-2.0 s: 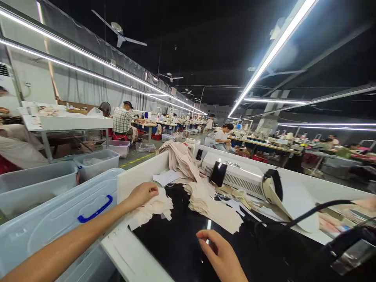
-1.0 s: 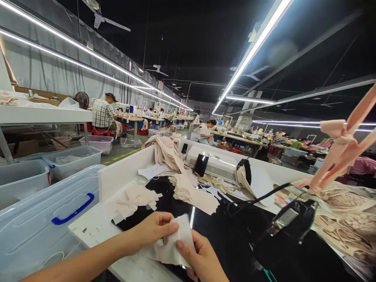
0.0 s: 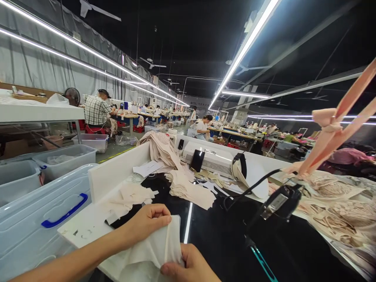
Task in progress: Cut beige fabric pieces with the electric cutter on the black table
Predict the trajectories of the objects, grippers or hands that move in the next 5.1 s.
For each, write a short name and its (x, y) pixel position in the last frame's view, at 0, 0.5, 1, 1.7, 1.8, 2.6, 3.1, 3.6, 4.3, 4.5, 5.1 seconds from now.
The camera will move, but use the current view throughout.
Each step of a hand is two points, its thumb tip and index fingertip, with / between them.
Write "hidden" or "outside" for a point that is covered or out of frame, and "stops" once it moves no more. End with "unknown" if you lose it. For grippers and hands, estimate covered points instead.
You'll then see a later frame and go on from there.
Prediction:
pale beige fabric piece: (157, 251) (178, 249) (181, 244) (174, 245) (169, 243) (171, 241) stops
black electric cutter: (275, 210) (275, 210) (275, 210) (275, 210) (275, 210) (275, 210) (288, 217) (265, 228) (249, 222) stops
left hand: (173, 218)/(168, 226) (184, 268)/(179, 252) outside/(190, 259) (165, 259)/(164, 248) (163, 245)/(157, 248) (186, 270)/(189, 256) outside/(195, 261) (195, 281)/(196, 263) (202, 271)/(200, 276) stops
right hand: (158, 268)/(160, 272) (192, 233)/(179, 223) (218, 224)/(202, 214) (203, 240)/(187, 231) (204, 240)/(187, 231) (227, 252)/(216, 239) (275, 218)/(280, 210) (245, 225)/(262, 212) (235, 232)/(248, 216) (234, 232)/(247, 217) (232, 231)/(246, 218)

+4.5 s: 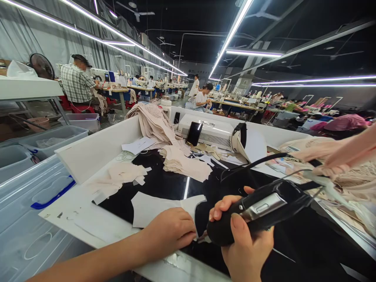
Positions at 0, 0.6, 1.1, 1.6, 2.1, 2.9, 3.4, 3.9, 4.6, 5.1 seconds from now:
pale beige fabric piece: (167, 212) (167, 212) (165, 212) (165, 212) (165, 212) (165, 212) (166, 212) (165, 212) (158, 227) (155, 225)
black electric cutter: (258, 212) (258, 211) (257, 211) (259, 210) (264, 209) (253, 207) (253, 207) (251, 208) (271, 194) (259, 194)
left hand: (194, 235)/(194, 238) (193, 235)/(195, 238) (190, 240)/(193, 234) (191, 251)/(194, 235) (192, 249)/(194, 236) (191, 248)/(195, 236) (190, 250)/(196, 236) (190, 244)/(195, 232) (198, 240)/(203, 235) (200, 239)/(206, 229)
right hand: (230, 208)/(246, 191) (227, 207)/(245, 192) (227, 207)/(243, 193) (228, 206)/(244, 194) (232, 203)/(247, 192) (226, 202)/(242, 192) (224, 203)/(241, 193) (223, 203)/(238, 193) (244, 187)/(260, 180) (233, 189)/(248, 184)

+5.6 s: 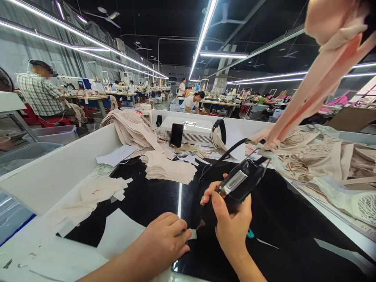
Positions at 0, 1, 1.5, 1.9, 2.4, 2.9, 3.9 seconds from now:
pale beige fabric piece: (140, 244) (140, 244) (141, 243) (148, 246) stops
black electric cutter: (234, 190) (237, 192) (239, 196) (244, 200) (233, 194) (233, 193) (236, 202)
left hand: (190, 248)/(192, 235) (190, 248)/(190, 235) (186, 245)/(191, 238) (177, 245)/(183, 244) stops
right hand: (212, 190)/(223, 183) (214, 190)/(226, 182) (214, 195)/(228, 185) (218, 196)/(232, 186) (211, 191)/(224, 180) (209, 189)/(223, 180) (210, 200)/(223, 189)

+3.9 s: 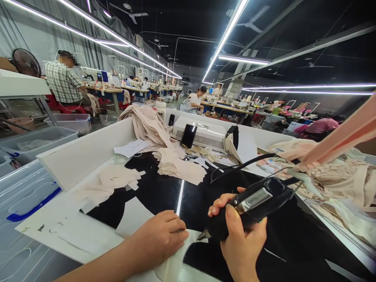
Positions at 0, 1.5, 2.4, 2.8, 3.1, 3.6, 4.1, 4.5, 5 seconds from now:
pale beige fabric piece: (157, 235) (163, 227) (164, 227) (163, 227) (164, 226) (164, 230) (163, 231) (163, 230) (157, 221)
black electric cutter: (253, 207) (269, 232) (265, 216) (241, 204) (235, 197) (237, 204) (231, 198) (228, 195) (223, 184)
left hand: (185, 239)/(191, 239) (173, 234)/(181, 239) outside/(192, 244) (191, 274)/(193, 243) (189, 262)/(193, 245) (187, 280)/(186, 242) outside/(185, 246) outside/(184, 244) (173, 239)/(176, 236)
right hand: (226, 201)/(239, 192) (232, 220)/(253, 213) (229, 208)/(246, 199) (215, 197)/(231, 190) (211, 192)/(224, 186) (209, 199)/(226, 191) (206, 193)/(221, 186) (204, 190)/(218, 183) (199, 184)/(209, 182)

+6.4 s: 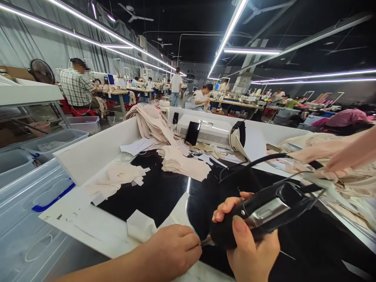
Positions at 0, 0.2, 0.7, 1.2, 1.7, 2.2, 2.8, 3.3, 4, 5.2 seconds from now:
pale beige fabric piece: (169, 231) (169, 230) (168, 230) (169, 231) (169, 232) (182, 239) (180, 236) (182, 242) (185, 249) (178, 247)
black electric cutter: (263, 215) (263, 214) (268, 214) (258, 202) (252, 197) (251, 200) (250, 201) (248, 198) (247, 200) (239, 204)
left hand: (195, 249)/(199, 255) (192, 246)/(196, 250) (191, 243)/(198, 245) (188, 243)/(196, 246) (190, 243)/(197, 246) (198, 267)/(199, 248) (192, 247)/(189, 243) (192, 256)/(192, 246) (198, 265)/(193, 247) (175, 260)/(187, 241)
right hand: (232, 211)/(242, 199) (231, 209)/(241, 198) (233, 211)/(242, 198) (230, 199)/(240, 189) (222, 192)/(234, 185) (221, 196)/(232, 188) (221, 198)/(232, 189) (218, 195)/(231, 187) (217, 196)/(228, 189) (211, 198)/(225, 190)

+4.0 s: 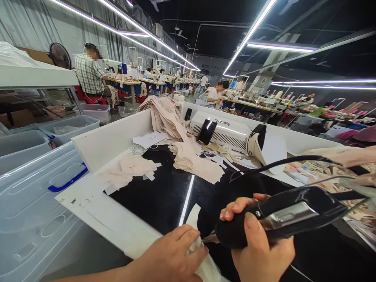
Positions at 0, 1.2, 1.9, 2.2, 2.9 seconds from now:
pale beige fabric piece: (193, 251) (185, 247) (186, 244) stops
black electric cutter: (283, 217) (277, 220) (261, 204) (259, 199) (257, 194)
left hand: (207, 269)/(202, 250) (182, 259)/(196, 242) (184, 259)/(195, 242) stops
right hand: (243, 206)/(255, 200) (234, 206)/(250, 200) (226, 192)/(241, 188) (226, 188)/(239, 184) (226, 184)/(233, 185)

